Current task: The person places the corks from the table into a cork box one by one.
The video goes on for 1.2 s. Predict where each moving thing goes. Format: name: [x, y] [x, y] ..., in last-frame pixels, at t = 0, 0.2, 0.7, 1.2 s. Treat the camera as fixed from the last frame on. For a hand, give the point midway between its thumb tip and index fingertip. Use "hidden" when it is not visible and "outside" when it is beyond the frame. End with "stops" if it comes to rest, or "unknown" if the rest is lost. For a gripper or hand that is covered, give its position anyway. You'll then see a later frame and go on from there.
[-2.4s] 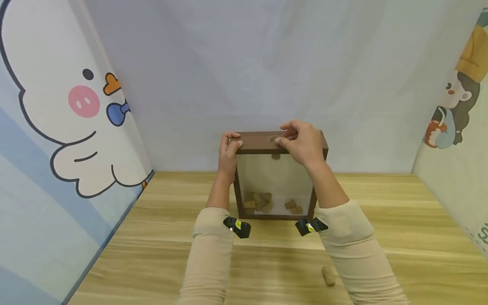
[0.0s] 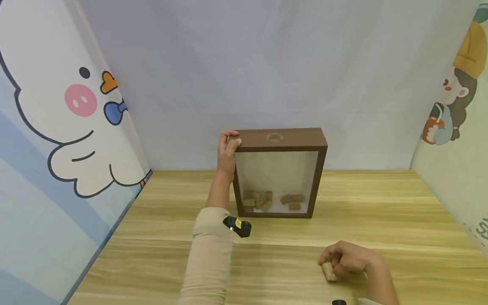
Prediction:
tan wine cork: [328, 271] [329, 270] [311, 245] [283, 204]
right hand: [317, 264] [318, 264] [305, 236] [282, 199]

